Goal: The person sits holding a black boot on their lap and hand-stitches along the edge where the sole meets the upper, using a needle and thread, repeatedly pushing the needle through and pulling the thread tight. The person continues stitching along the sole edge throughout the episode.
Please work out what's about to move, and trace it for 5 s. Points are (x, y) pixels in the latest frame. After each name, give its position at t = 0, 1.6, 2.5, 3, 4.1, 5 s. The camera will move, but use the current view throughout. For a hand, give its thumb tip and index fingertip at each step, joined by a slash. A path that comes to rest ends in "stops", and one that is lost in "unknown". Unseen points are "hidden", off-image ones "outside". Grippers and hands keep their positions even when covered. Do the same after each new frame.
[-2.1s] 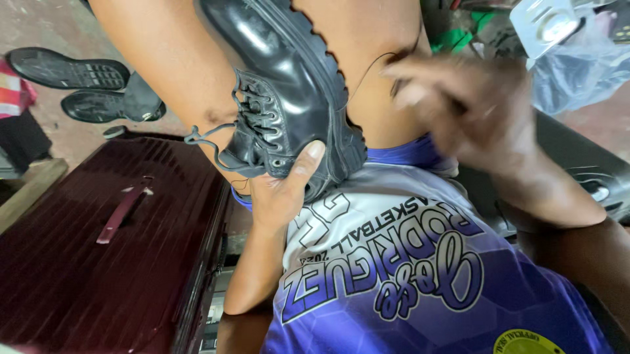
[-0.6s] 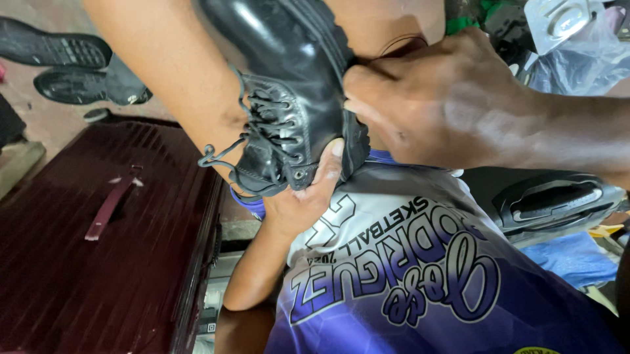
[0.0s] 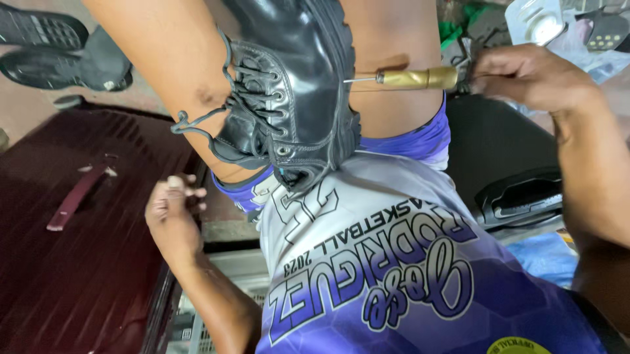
black leather lace-up boot: (300, 84) (289, 69) (291, 73) (290, 71) (276, 47) (269, 51)
wooden-handled stitching awl: (404, 79) (404, 79) (387, 78) hidden (443, 79) hidden
black stitching thread: (404, 90) hidden (349, 94) hidden (426, 72) (387, 124)
left hand: (172, 176)/(183, 186) (275, 133)/(289, 133) (292, 121)/(284, 104) (291, 119)/(284, 106) (404, 98)/(408, 72) (395, 121)/(344, 14)

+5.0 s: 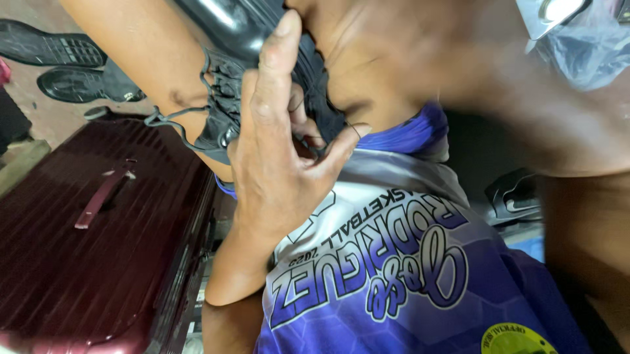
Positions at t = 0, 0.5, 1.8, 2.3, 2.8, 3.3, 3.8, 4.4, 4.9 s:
black leather lace-up boot: (251, 64) (232, 65) (290, 83) (298, 79) (282, 70) (282, 76) (285, 77) (274, 71) (279, 67)
wooden-handled stitching awl: hidden hidden (404, 47) (414, 30) (385, 46) (388, 76) (378, 81) hidden hidden
black stitching thread: (352, 130) (355, 59) (341, 69) (362, 66) (251, 138) (354, 46) (400, 20) outside (375, 30)
left hand: (360, 127)/(276, 40) (353, 124)/(261, 32) (209, 180)/(214, 165) (259, 156)/(249, 179) (185, 179)/(190, 189) (293, 131)/(294, 139) (284, 140)/(279, 141) (298, 135)/(292, 116) (324, 133)/(294, 93)
right hand: (361, 82)/(364, 53) (504, 18)/outside (333, 93)/(350, 24) (344, 78)/(358, 11) (326, 84)/(348, 16) (341, 122)/(343, 24) (355, 99)/(369, 83) (285, 71)/(315, 78) outside

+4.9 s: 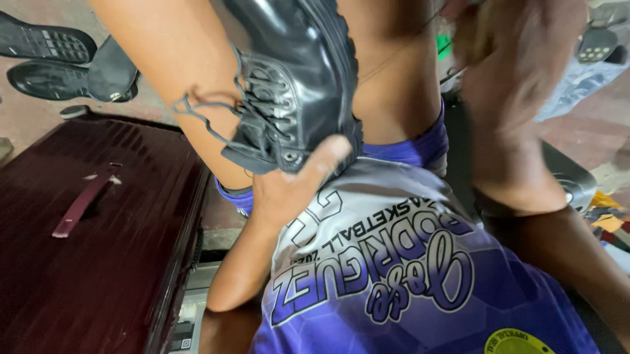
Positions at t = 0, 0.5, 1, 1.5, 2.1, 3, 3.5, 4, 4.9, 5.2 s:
black leather lace-up boot: (300, 84) (282, 92) (292, 88) (297, 86) (329, 79) (304, 85) (293, 84) (299, 84) stops
wooden-handled stitching awl: hidden (391, 117) (379, 103) (342, 85) (421, 69) (375, 78) (352, 81) (357, 78) hidden hidden
black stitching thread: (394, 57) (409, 41) (409, 41) (409, 41) (213, 161) (224, 158) (218, 158) (223, 161) (372, 70) (390, 61)
left hand: (339, 149)/(311, 108) (298, 147)/(286, 115) (318, 141)/(307, 115) (323, 134)/(306, 110) (167, 178)/(169, 185) (286, 155)/(297, 162) (283, 130)/(288, 114) (287, 127)/(293, 104) (298, 162)/(306, 156) (261, 182)/(250, 171)
right hand: outside (371, 107)/(355, 91) (395, 108)/(365, 84) (355, 90)/(366, 88) (388, 72)/(390, 64) (366, 89)/(369, 73) (375, 81)/(369, 75) (377, 77)/(372, 74) (383, 71)/(431, 36) (432, 73)/(496, 46)

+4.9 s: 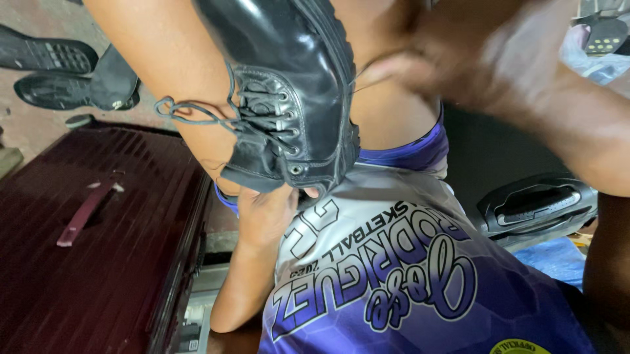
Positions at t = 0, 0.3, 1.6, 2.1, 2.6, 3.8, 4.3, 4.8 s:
black leather lace-up boot: (300, 96) (296, 98) (274, 81) (260, 75) (259, 76) (303, 92) (308, 93) (301, 86)
wooden-handled stitching awl: hidden hidden hidden hidden hidden (386, 92) (391, 75) (387, 83)
black stitching thread: (369, 79) (388, 68) (384, 150) (373, 87) (367, 73) (236, 171) (232, 173) (203, 150)
left hand: (297, 172)/(305, 166) (255, 200)/(244, 189) (378, 153)/(325, 66) (372, 145)/(296, 67) (365, 150)/(295, 79) (224, 178)/(224, 211) (193, 184)/(196, 192) (263, 159)/(260, 175)
right hand: (381, 79)/(431, 40) (433, 78)/(502, 48) (366, 109)/(375, 96) (424, 75)/(436, 65) unknown

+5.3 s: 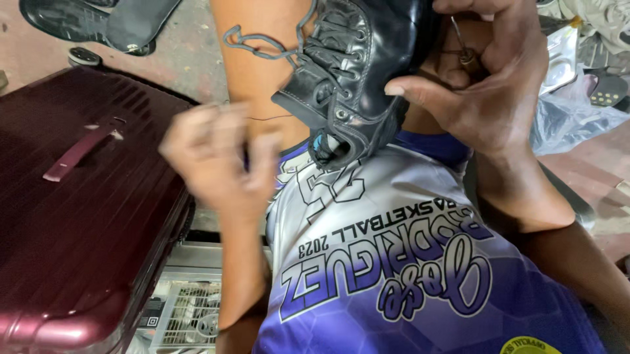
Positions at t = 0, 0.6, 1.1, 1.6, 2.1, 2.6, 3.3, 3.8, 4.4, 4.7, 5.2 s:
black leather lace-up boot: (364, 61) (365, 61) (353, 64) (356, 60) (343, 65) (342, 34) (337, 62) (343, 57) (349, 52) (369, 63) (371, 62)
wooden-handled stitching awl: (468, 56) (467, 64) (455, 64) (453, 74) (536, 44) (504, 61) (470, 79) (455, 66) (414, 44) (481, 41) (486, 55)
black stitching thread: (266, 118) (267, 129) (280, 131) (509, 36) (489, 45) outside outside outside outside (421, 32) (275, 111)
left hand: (252, 132)/(234, 123) (238, 132)/(229, 170) (331, 130)/(330, 120) (331, 113)/(305, 85) (336, 125)/(336, 106) (339, 125)/(345, 106) (348, 122)/(342, 91) (358, 118)/(356, 90) (373, 111)/(373, 92) (271, 145)/(276, 150) (294, 123)/(282, 111)
right hand: (401, 88)/(454, 26) (391, 83)/(449, 19) (390, 94)/(446, 21) (418, 98)/(455, 39) (478, 55)/(487, 62) (384, 12)/(417, 38) (474, 71)/(464, 48) (465, 76)/(448, 44) (433, 47)/(455, 51) (442, 42)/(455, 38) (460, 54)/(459, 46)

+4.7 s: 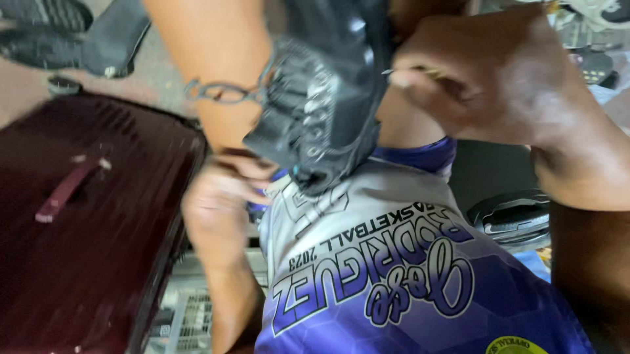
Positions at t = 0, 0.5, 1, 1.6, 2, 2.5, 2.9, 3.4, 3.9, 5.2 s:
black leather lace-up boot: (330, 90) (336, 83) (331, 86) (313, 88) (314, 91) (316, 93) (323, 87) (345, 85) (354, 49) (317, 45)
wooden-handled stitching awl: (428, 72) (440, 78) (420, 78) (391, 77) (389, 80) (403, 69) (414, 60) hidden hidden hidden
black stitching thread: (356, 87) (229, 171) (238, 172) (241, 154) (238, 152) (239, 153) (413, 59) (418, 49) (566, 34) (445, 46)
left hand: (245, 177)/(251, 180) (265, 153)/(250, 146) (285, 162)/(293, 160) (302, 134)/(303, 108) (301, 125)/(303, 101) (297, 131)/(300, 110) (297, 136)/(300, 119) (292, 163)/(269, 154) (400, 99)/(397, 91) (405, 140)/(380, 48)
right hand: (392, 73)/(403, 70) (416, 77)/(413, 71) (408, 83)/(410, 76) (417, 79)/(424, 68) (397, 96)/(407, 83) (411, 87)/(416, 80) (396, 85)/(444, 56) (459, 97)/(513, 71) (409, 135)/(445, 100) (545, 44)/(561, 14)

